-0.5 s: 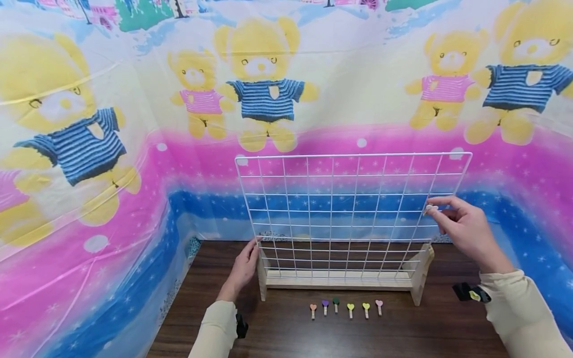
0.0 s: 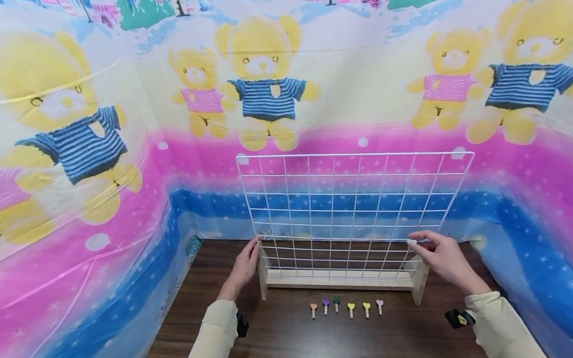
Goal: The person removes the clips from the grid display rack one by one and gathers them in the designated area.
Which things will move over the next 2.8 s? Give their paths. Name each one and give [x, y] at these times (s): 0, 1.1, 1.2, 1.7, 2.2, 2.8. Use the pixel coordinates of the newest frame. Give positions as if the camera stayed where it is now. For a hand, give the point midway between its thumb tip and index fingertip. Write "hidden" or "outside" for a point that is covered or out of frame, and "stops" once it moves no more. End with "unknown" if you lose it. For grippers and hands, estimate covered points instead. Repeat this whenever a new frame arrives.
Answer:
white heart wooden clip: [411, 246] [394, 294] [394, 296] [396, 303] stops
right hand: [396, 238] [382, 283] [381, 286] [383, 294] stops

